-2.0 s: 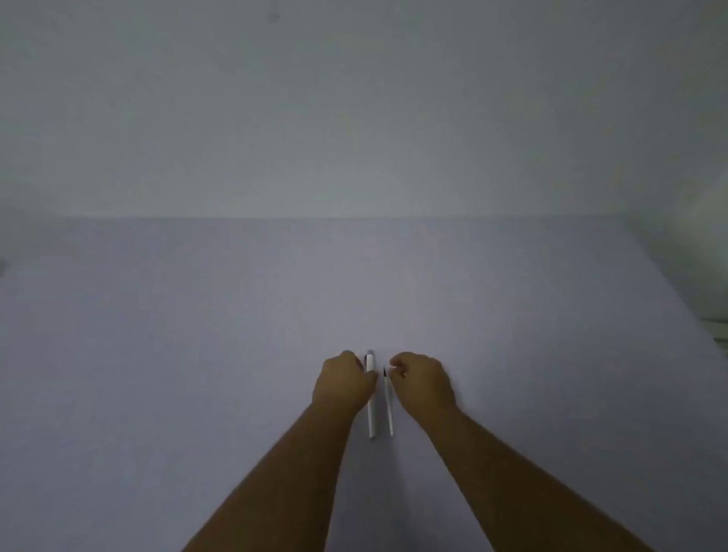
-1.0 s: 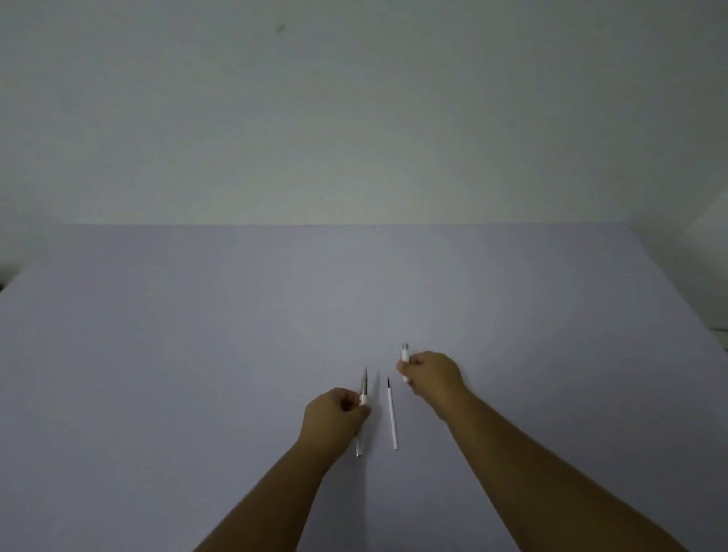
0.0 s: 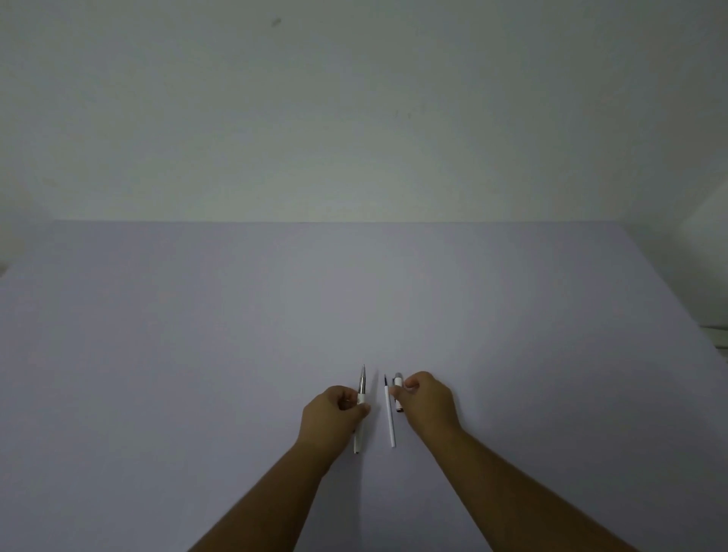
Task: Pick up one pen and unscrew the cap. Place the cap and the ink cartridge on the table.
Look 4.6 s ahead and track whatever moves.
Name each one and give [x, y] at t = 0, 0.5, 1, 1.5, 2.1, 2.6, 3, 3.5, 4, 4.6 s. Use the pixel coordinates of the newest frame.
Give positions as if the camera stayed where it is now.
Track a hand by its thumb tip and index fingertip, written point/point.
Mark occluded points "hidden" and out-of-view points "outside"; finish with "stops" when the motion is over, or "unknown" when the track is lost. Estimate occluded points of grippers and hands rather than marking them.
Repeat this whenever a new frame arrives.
white pen barrel: [358, 425] [370, 404] [363, 368] [366, 325] [368, 301] [371, 290] [373, 288] [372, 287] [363, 297] [366, 351]
silver pen tip section: [362, 380] [382, 357] [380, 359] [402, 318] [413, 292] [420, 283] [407, 284] [419, 268] [443, 227] [415, 387]
clear cartridge with dark ink: hidden hidden hidden hidden hidden hidden hidden hidden [398, 273] [374, 329]
left hand: [366, 403]/[362, 401] [375, 381]/[384, 388] [365, 357]/[368, 356] [370, 317]/[377, 313] [379, 291]/[383, 279] [382, 281]/[386, 272] [382, 281]/[385, 272] [383, 281]/[389, 280] [376, 285]/[395, 283] [364, 342]/[375, 338]
right hand: [393, 383]/[406, 390] [372, 357]/[369, 363] [382, 358]/[376, 359] [383, 326]/[386, 317] [390, 294]/[392, 286] [398, 289]/[399, 275] [400, 266]/[397, 276] [410, 266]/[411, 247] [435, 222]/[445, 188] [418, 387]/[412, 387]

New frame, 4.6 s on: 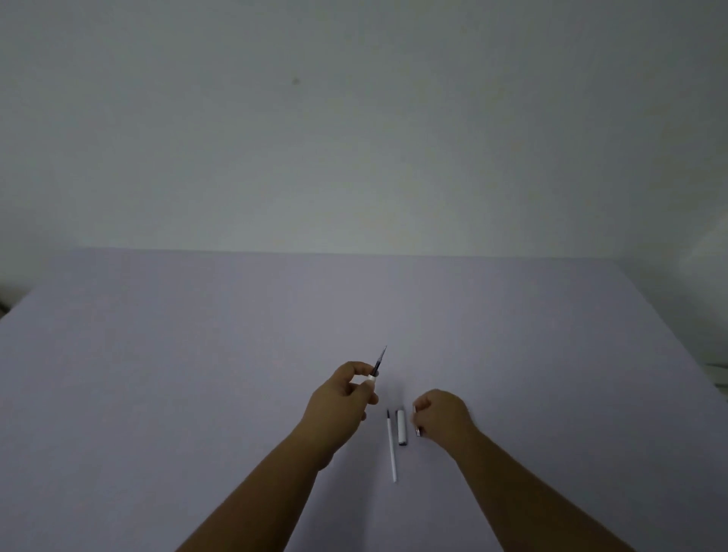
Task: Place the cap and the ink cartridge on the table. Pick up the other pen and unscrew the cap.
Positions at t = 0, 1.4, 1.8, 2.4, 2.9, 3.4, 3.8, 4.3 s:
white pen barrel: [370, 386] [372, 377] [362, 389] [358, 397] [339, 412] [348, 392] [360, 379] [360, 380]
white ink cartridge: [391, 446] [391, 446] [391, 446] [391, 446] [379, 438] [392, 369] [393, 364] [378, 363]
clear cartridge with dark ink: [378, 364] [431, 316] [422, 435] stops
left hand: [368, 376]/[379, 373] [377, 373]/[382, 366] [367, 387]/[371, 379] [363, 397]/[366, 385] [343, 412]/[345, 400] [354, 387]/[363, 382] [368, 375]/[377, 370] [368, 375]/[378, 364]
right hand: [420, 422]/[413, 423] [442, 297]/[436, 301] [419, 413]/[420, 426] [399, 419]/[408, 431] [380, 443]/[386, 449] [380, 376]/[374, 377] [406, 349]/[399, 353] [415, 371]/[413, 380]

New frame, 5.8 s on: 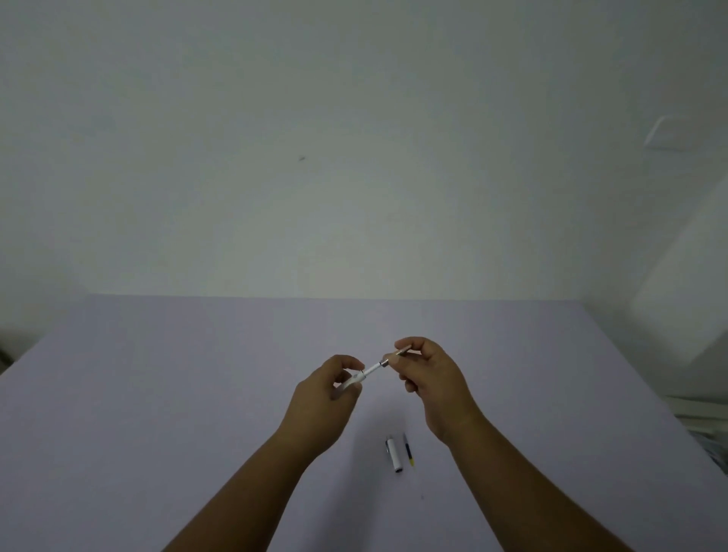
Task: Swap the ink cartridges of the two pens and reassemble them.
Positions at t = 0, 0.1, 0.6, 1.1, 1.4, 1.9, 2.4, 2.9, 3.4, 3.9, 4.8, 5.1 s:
white pen barrel: [350, 381] [351, 379] [352, 369] [357, 362] [359, 363] [357, 363] [360, 365] [364, 359] [369, 361] [369, 360] [347, 408] [344, 418]
silver pen tip section: [396, 355] [395, 358] [389, 361] [384, 362] [386, 362] [388, 362] [397, 360] [398, 345] [403, 348] [405, 344] [358, 375] [349, 374]
left hand: [356, 378]/[365, 369] [359, 376]/[363, 374] [359, 369]/[363, 369] [365, 361]/[369, 359] [367, 363]/[372, 364] [367, 363]/[371, 365] [370, 363]/[374, 365] [376, 356]/[377, 357] [382, 356]/[385, 358] [383, 354]/[387, 357] [351, 394]/[357, 391] [347, 400]/[355, 394]
right hand: [388, 359]/[392, 350] [386, 362]/[390, 354] [375, 363]/[380, 358] [381, 349]/[384, 364] [382, 349]/[382, 362] [383, 346]/[384, 369] [383, 359]/[381, 363] [384, 346]/[380, 347] [389, 338]/[393, 355] [393, 342]/[387, 344] [394, 437]/[397, 439] [387, 440]/[389, 437]

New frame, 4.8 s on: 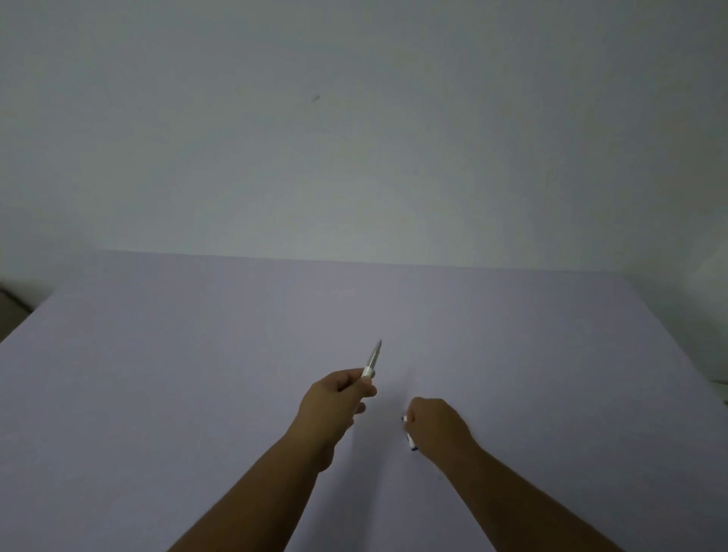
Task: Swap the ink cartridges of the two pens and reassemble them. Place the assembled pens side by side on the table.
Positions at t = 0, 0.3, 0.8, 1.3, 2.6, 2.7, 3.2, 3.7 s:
white pen barrel: [362, 389] [358, 399] [372, 399] [384, 403] [402, 453] stops
white pen cap: [409, 434] [400, 423] [417, 313] [405, 347] [404, 407] stops
left hand: [367, 374]/[373, 371] [361, 380]/[370, 374] [384, 397]/[380, 384] [398, 402]/[392, 387] [408, 438]/[402, 436] [408, 439]/[400, 436] stops
right hand: [410, 416]/[413, 417] [403, 418]/[405, 414] [414, 307]/[411, 303] [398, 338]/[393, 335] [432, 444]/[431, 443] [431, 443]/[430, 442] [421, 441]/[423, 441] [420, 440]/[420, 442]

